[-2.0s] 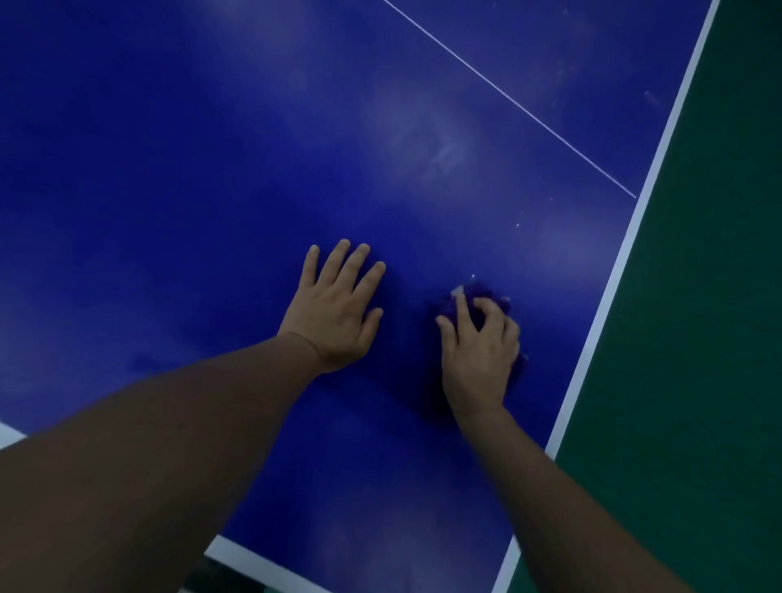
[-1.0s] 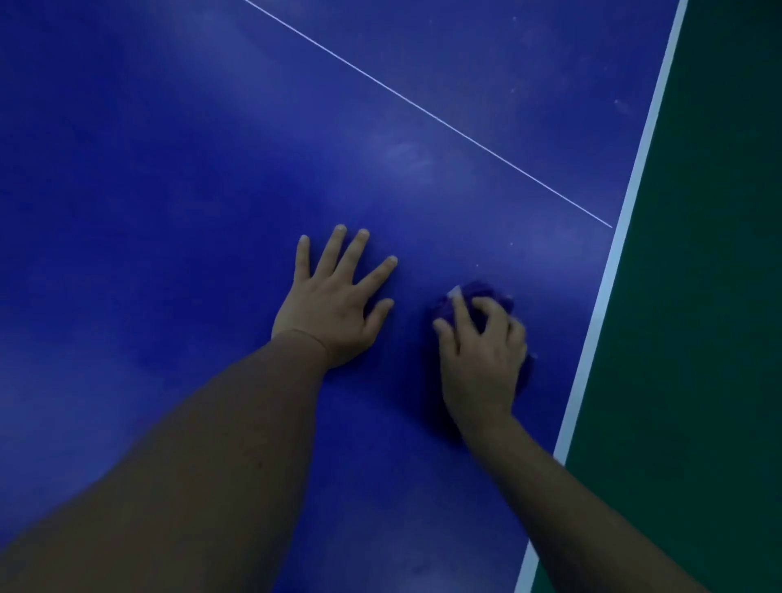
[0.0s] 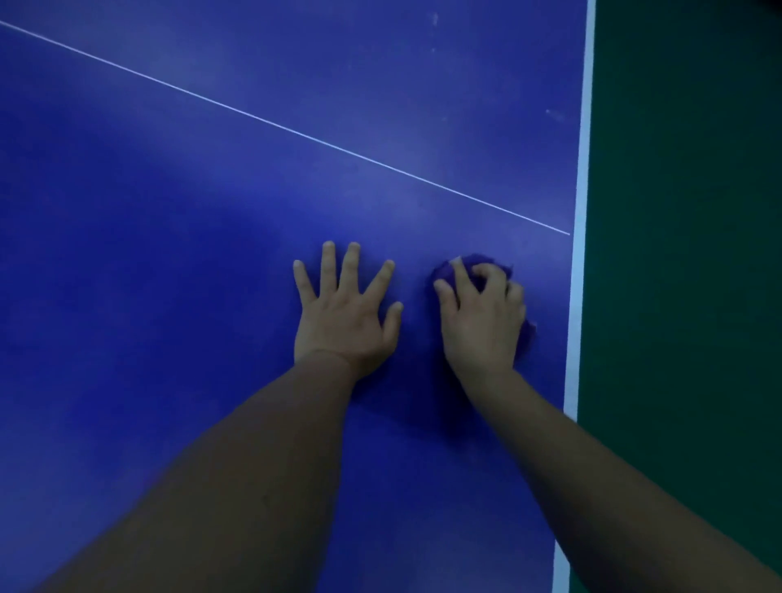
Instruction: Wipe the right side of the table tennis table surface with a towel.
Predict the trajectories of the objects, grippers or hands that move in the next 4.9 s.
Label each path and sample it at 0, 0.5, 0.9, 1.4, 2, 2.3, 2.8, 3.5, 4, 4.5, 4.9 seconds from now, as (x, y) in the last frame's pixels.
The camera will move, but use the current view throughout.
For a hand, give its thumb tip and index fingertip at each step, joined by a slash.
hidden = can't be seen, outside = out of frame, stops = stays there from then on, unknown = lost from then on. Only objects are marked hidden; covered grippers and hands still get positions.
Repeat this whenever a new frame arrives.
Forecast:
purple towel: (481, 301) (502, 266) (483, 248) (525, 278) (552, 258) (533, 304) (490, 333) (398, 477) (401, 584) outside outside
left hand: (397, 301)/(385, 256) (408, 304)/(389, 259) (407, 306)/(387, 260) (422, 329)/(409, 278) (425, 329)/(411, 276) (424, 377)/(406, 331) (406, 379)/(400, 333) (305, 554)/(294, 481) (306, 561)/(295, 479) outside/(264, 552) outside
right hand: (445, 281)/(463, 263) (472, 241)/(489, 232) (453, 220)/(468, 213) (490, 260)/(504, 244) (524, 228)/(531, 225) (495, 302)/(489, 275) (449, 329)/(448, 300) (347, 499)/(349, 447) outside/(347, 557) outside outside

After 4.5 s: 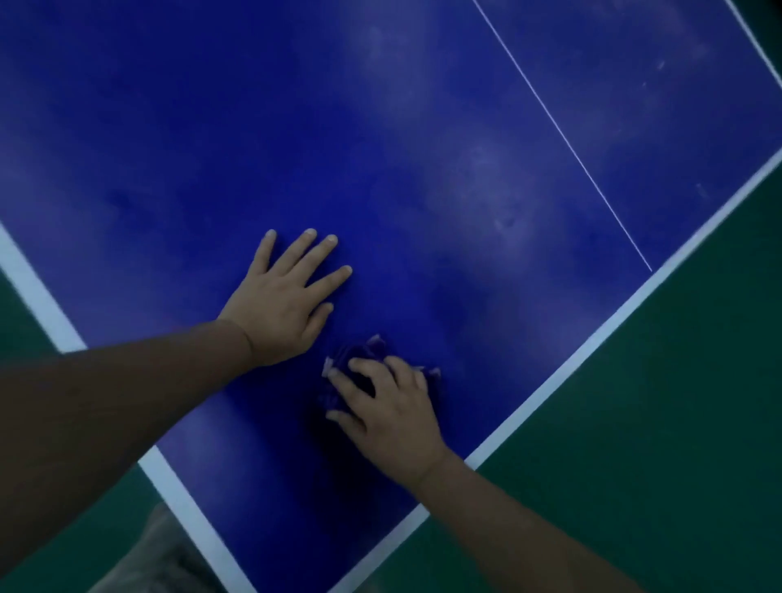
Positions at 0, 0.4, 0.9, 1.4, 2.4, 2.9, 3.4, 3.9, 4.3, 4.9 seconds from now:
purple towel: (379, 385) (336, 429) (316, 424) (283, 389) (293, 556) (344, 520) (370, 495) (353, 501) (375, 472) (514, 368)
left hand: (329, 301)/(339, 267) (234, 380)/(224, 333) (202, 386)/(200, 338) (179, 405)/(127, 360) (193, 506)/(150, 453) (241, 555)/(187, 509) (289, 551)/(228, 523) (291, 552)/(241, 516) (306, 536)/(247, 506) (426, 455)/(389, 412)
right hand: (333, 406)/(338, 367) (290, 469)/(286, 422) (274, 465)/(266, 422) (245, 414)/(240, 371) outside/(250, 538) (303, 570)/(296, 516) (341, 549)/(322, 502) (316, 553)/(307, 496) (329, 500)/(331, 446) (476, 368)/(479, 331)

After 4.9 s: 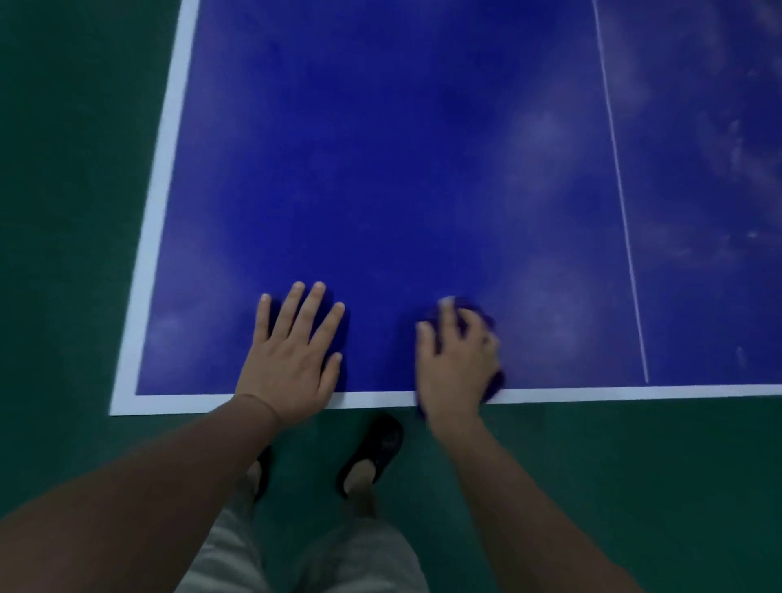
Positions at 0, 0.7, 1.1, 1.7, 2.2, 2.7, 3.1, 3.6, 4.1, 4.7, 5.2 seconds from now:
purple towel: (458, 350) (619, 358) (647, 364) (657, 355) (688, 330) (706, 337) (677, 357) (686, 345) (779, 338) (759, 332) (756, 341)
left hand: (336, 352)/(332, 306) (510, 356)/(496, 316) (523, 361)/(510, 322) (573, 339)/(558, 307) (628, 332)/(600, 303) (633, 342)/(597, 305) (639, 350)/(608, 310) (643, 347)/(611, 310) (720, 351)/(687, 323) (714, 344)/(683, 318) (716, 346)/(683, 320)
right hand: (426, 325)/(448, 304) (599, 329)/(605, 318) (625, 340)/(627, 325) (636, 334)/(637, 321) (664, 316)/(661, 301) (679, 328)/(671, 311) (655, 351)/(646, 333) (664, 331)/(658, 317) (771, 315)/(768, 308) (740, 317)/(737, 302) (736, 326)/(728, 314)

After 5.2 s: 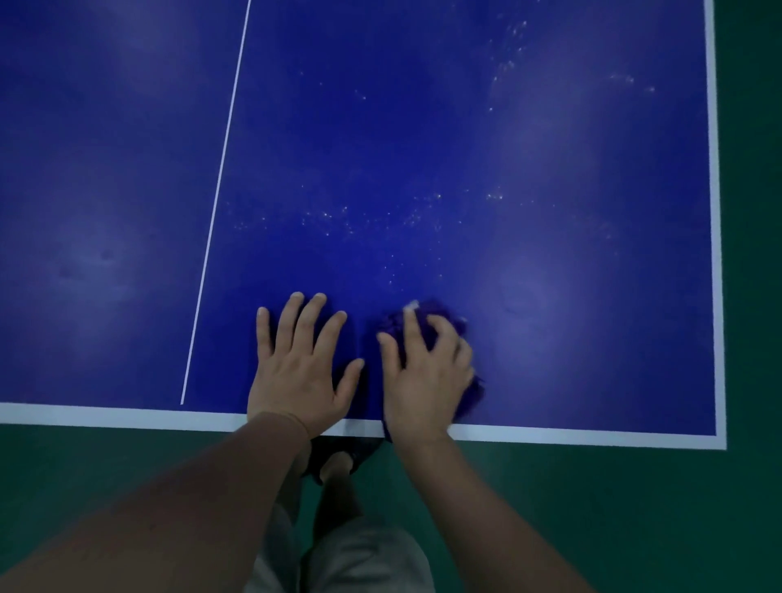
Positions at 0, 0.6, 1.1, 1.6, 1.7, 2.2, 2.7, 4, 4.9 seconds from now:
purple towel: (429, 357) (402, 315) (437, 341) (494, 345) (475, 367) (572, 354) (627, 365) (703, 335) (674, 263)
left hand: (353, 359)/(332, 316) (346, 358)/(334, 316) (361, 368)/(344, 317) (371, 368)/(343, 314) (369, 367)/(340, 315) (528, 371)/(488, 335) (548, 363)/(492, 336) (614, 368)/(563, 358) (624, 365)/(570, 358)
right hand: (390, 332)/(414, 312) (356, 297)/(380, 278) (400, 319)/(422, 299) (461, 318)/(481, 300) (434, 358)/(450, 331) (536, 347)/(543, 318) (589, 365)/(592, 337) (675, 353)/(662, 324) (651, 289)/(636, 266)

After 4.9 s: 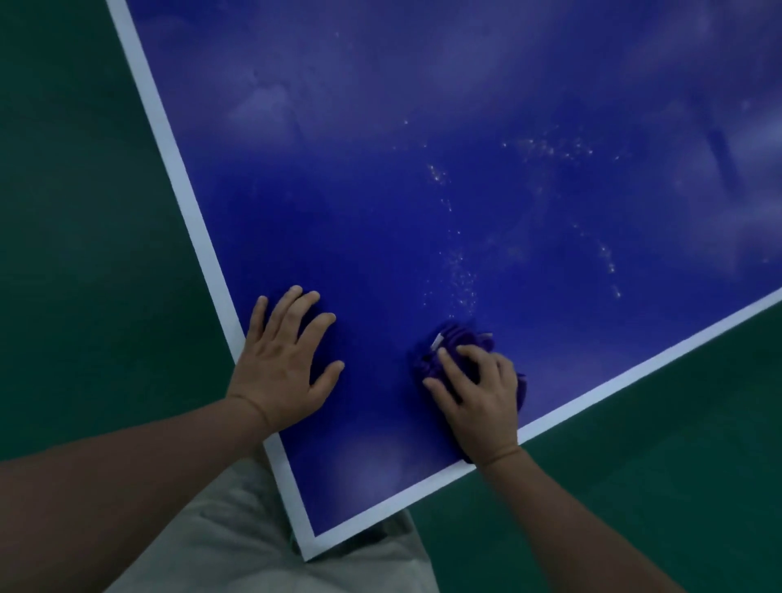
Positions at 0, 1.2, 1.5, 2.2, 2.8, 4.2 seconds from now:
purple towel: (470, 377) (417, 258) (401, 158) (415, 156) (368, 122) (371, 15)
left hand: (337, 362)/(323, 321) (317, 223)/(289, 204) (317, 218)/(289, 204) (314, 214)/(291, 204) (280, 119)/(261, 118) (290, 107)/(258, 85)
right hand: (433, 367)/(450, 349) (383, 275)/(385, 253) (368, 160)/(373, 140) (378, 156)/(384, 133) (336, 124)/(341, 108) outside

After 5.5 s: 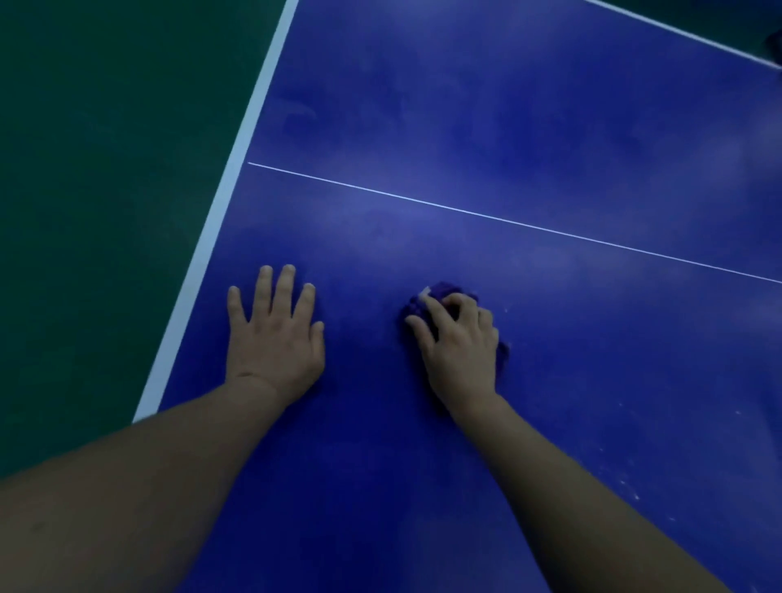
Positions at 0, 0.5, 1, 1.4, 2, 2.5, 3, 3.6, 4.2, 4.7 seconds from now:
purple towel: (455, 328) (497, 335) (493, 284) (492, 257) (472, 286) (466, 286) (474, 390) (472, 558) (493, 569) outside
left hand: (319, 320)/(304, 279) (378, 312)/(354, 276) (377, 314)/(354, 280) (378, 315)/(355, 279) (381, 317)/(362, 283) (380, 321)/(365, 285) (379, 357)/(374, 320) (347, 553)/(326, 492) (356, 571)/(332, 500) outside
right hand: (416, 319)/(430, 300) (460, 338)/(467, 307) (461, 287)/(463, 265) (451, 254)/(471, 224) (444, 299)/(438, 264) (429, 283)/(431, 254) (434, 396)/(427, 356) (434, 591)/(411, 528) outside/(432, 534) outside

